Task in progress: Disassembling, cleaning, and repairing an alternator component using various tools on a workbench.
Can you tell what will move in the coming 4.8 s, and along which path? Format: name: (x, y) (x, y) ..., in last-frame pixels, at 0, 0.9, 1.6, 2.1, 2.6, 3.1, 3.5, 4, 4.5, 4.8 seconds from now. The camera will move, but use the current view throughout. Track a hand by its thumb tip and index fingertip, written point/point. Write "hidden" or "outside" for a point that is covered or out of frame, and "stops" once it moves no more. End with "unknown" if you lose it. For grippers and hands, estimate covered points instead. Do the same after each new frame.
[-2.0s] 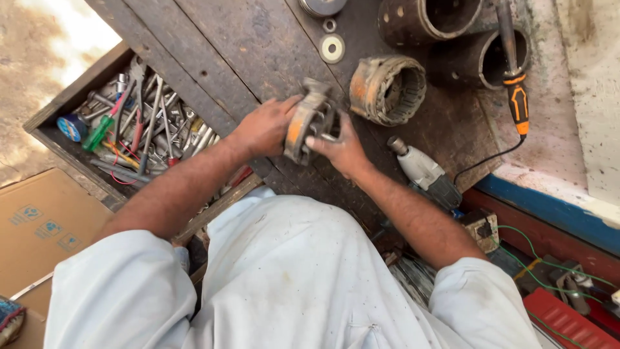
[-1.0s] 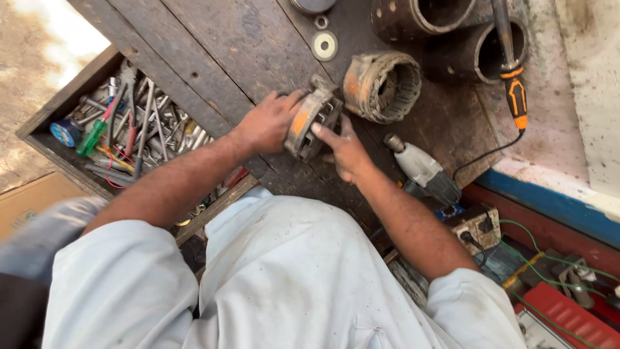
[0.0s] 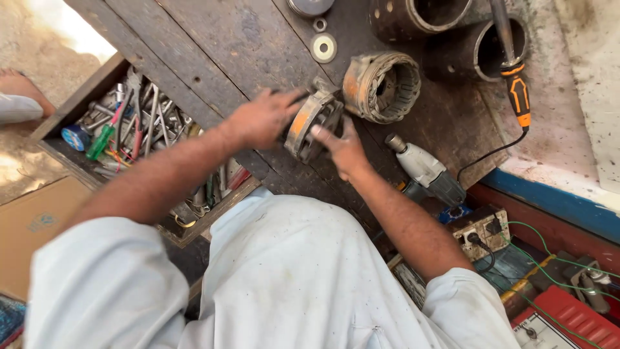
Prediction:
toothed metal alternator fan: (325, 131) (329, 123) (321, 129) (322, 133) (326, 134) (322, 138) (325, 132) (320, 144) (325, 139) (326, 142)
left hand: (279, 146)/(313, 101) (282, 138)/(313, 91) (281, 140)/(311, 97) (289, 132)/(319, 90) (289, 133)/(312, 106) (283, 145)/(314, 106) (293, 134)/(311, 102) (293, 150)/(319, 106) (293, 141)/(315, 105) (288, 151)/(313, 120)
right hand: (309, 133)/(342, 106) (319, 120)/(344, 100) (309, 156)/(334, 98) (304, 150)/(344, 102) (313, 133)/(340, 111) (307, 163)/(339, 107) (317, 127)/(336, 113) (306, 169)/(336, 111) (313, 146)/(341, 116) (324, 174)/(335, 115)

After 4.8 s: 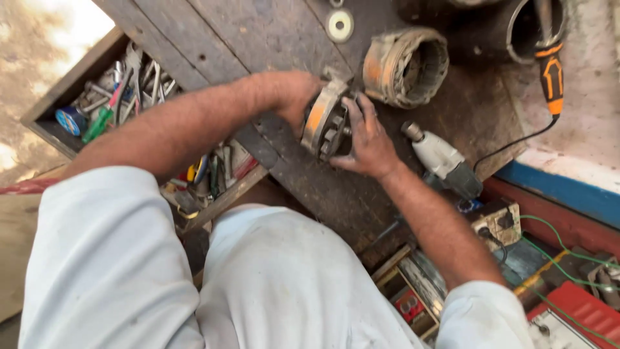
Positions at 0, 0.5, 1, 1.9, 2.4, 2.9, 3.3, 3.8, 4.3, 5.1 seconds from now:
left hand: (296, 138)/(324, 104) (295, 145)/(321, 93) (303, 127)/(328, 86) (307, 127)/(328, 90) (294, 151)/(326, 99) (305, 135)/(332, 94) (284, 148)/(326, 97) (298, 144)/(324, 109) (313, 134)/(331, 91) (309, 137)/(332, 102)
right hand: (334, 162)/(347, 100) (329, 169)/(345, 102) (330, 138)/(358, 100) (327, 135)/(355, 101) (321, 140)/(356, 106) (331, 166)/(356, 101) (327, 140)/(363, 102) (335, 165)/(350, 102) (327, 162)/(355, 101) (339, 171)/(351, 109)

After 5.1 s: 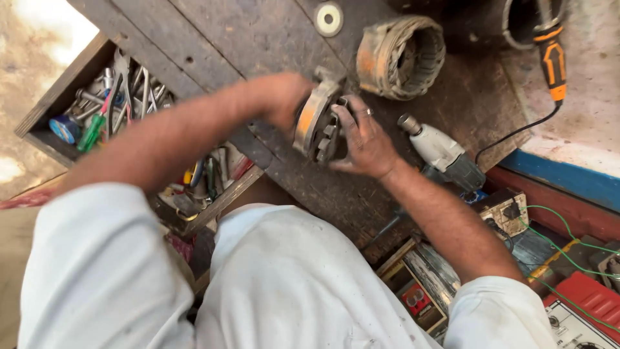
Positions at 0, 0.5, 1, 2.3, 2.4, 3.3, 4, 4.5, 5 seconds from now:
alternator housing with rotor shaft and orange patch: (313, 116) (317, 113) (319, 115) (319, 104) (319, 104) (319, 104) (319, 104) (319, 104) (312, 100)
toothed metal alternator fan: (329, 130) (336, 123) (338, 126) outside outside outside stops
small piece of reddish sandpaper: hidden hidden hidden hidden hidden hidden (326, 208) (361, 109) (344, 116)
left hand: (299, 135)/(320, 98) (293, 129)/(313, 92) (296, 152)/(324, 96) (270, 174)/(243, 130) (263, 188)/(230, 148) (198, 180)/(185, 175) (311, 189)/(315, 169) (255, 115)/(276, 71) (289, 120)/(307, 66)
right hand: (333, 167)/(340, 103) (322, 138)/(355, 101) (329, 125)/(351, 102) (321, 18)/outside outside (380, 188)/(384, 158) (321, 218)/(311, 212) (361, 106)/(363, 96) (341, 110)/(338, 107)

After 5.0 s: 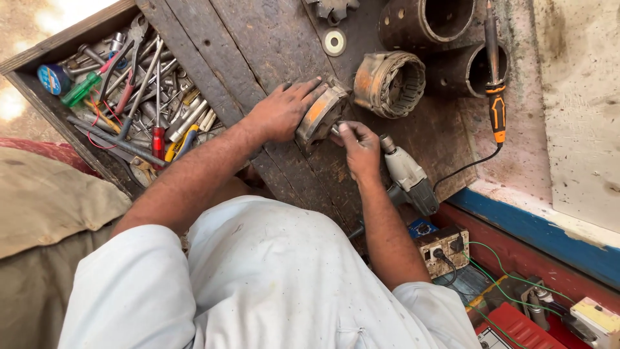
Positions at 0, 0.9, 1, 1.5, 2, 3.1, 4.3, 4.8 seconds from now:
left hand: (296, 126)/(323, 84) (303, 120)/(324, 90) (304, 126)/(323, 89) (303, 121)/(320, 95) (298, 116)/(321, 88) (293, 138)/(310, 96) (301, 140)/(318, 99) (291, 131)/(322, 95)
right hand: (343, 127)/(339, 125) (334, 140)/(338, 132) (332, 142)/(336, 133) (350, 126)/(346, 128) (335, 130)/(341, 131) (338, 151)/(338, 137) (345, 129)/(351, 133) (341, 148)/(345, 135)

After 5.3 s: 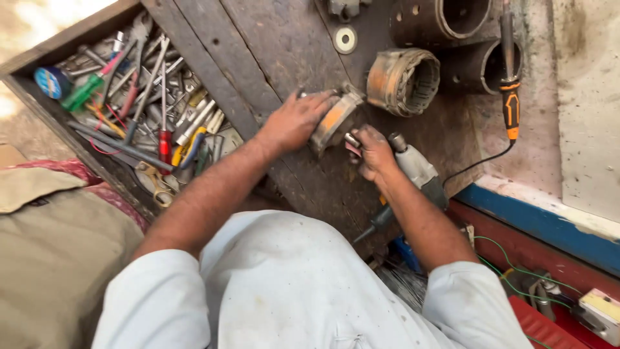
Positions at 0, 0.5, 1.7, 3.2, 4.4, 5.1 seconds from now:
alternator housing with rotor shaft and orange patch: (336, 120) (335, 112) (339, 110) (331, 108) stops
small piece of reddish sandpaper: (354, 146) (353, 135) (357, 138) (348, 136) stops
left hand: (310, 118)/(332, 93) (311, 111)/(330, 86) (314, 113)/(336, 87) (312, 122)/(332, 82) (301, 129)/(324, 76) (308, 114)/(332, 83)

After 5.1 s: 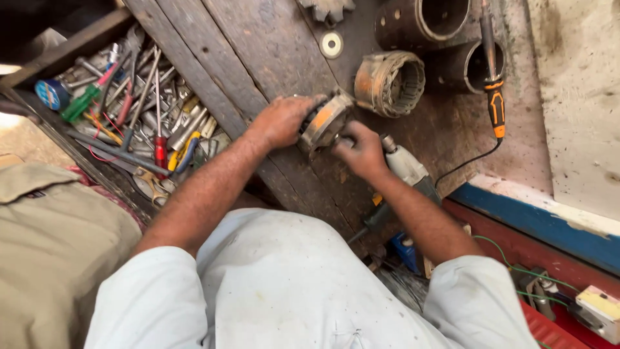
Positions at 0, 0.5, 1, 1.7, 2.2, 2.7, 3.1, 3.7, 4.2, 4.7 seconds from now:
small piece of reddish sandpaper: (345, 142) (350, 137) (343, 147) (335, 196) (302, 184) (220, 44) (215, 24) stops
maroon cloth rag: hidden hidden hidden hidden hidden outside outside (458, 107) (420, 219) (393, 199)
left hand: (303, 124)/(324, 94) (307, 120)/(327, 91) (302, 117)/(324, 90) (292, 138)/(296, 110) (296, 176)/(293, 166) (206, 39)/(185, 27) outside (425, 160)/(428, 136) (431, 254)/(440, 210) (411, 204)/(404, 187)
right hand: (340, 140)/(344, 137) (346, 141)/(350, 134) (348, 131)/(345, 128) (345, 173)/(337, 171) (323, 155)/(303, 163) (377, 185)/(362, 183) (384, 195)/(372, 192) (465, 212)/(478, 182) (454, 226)/(438, 213) (397, 212)/(402, 199)

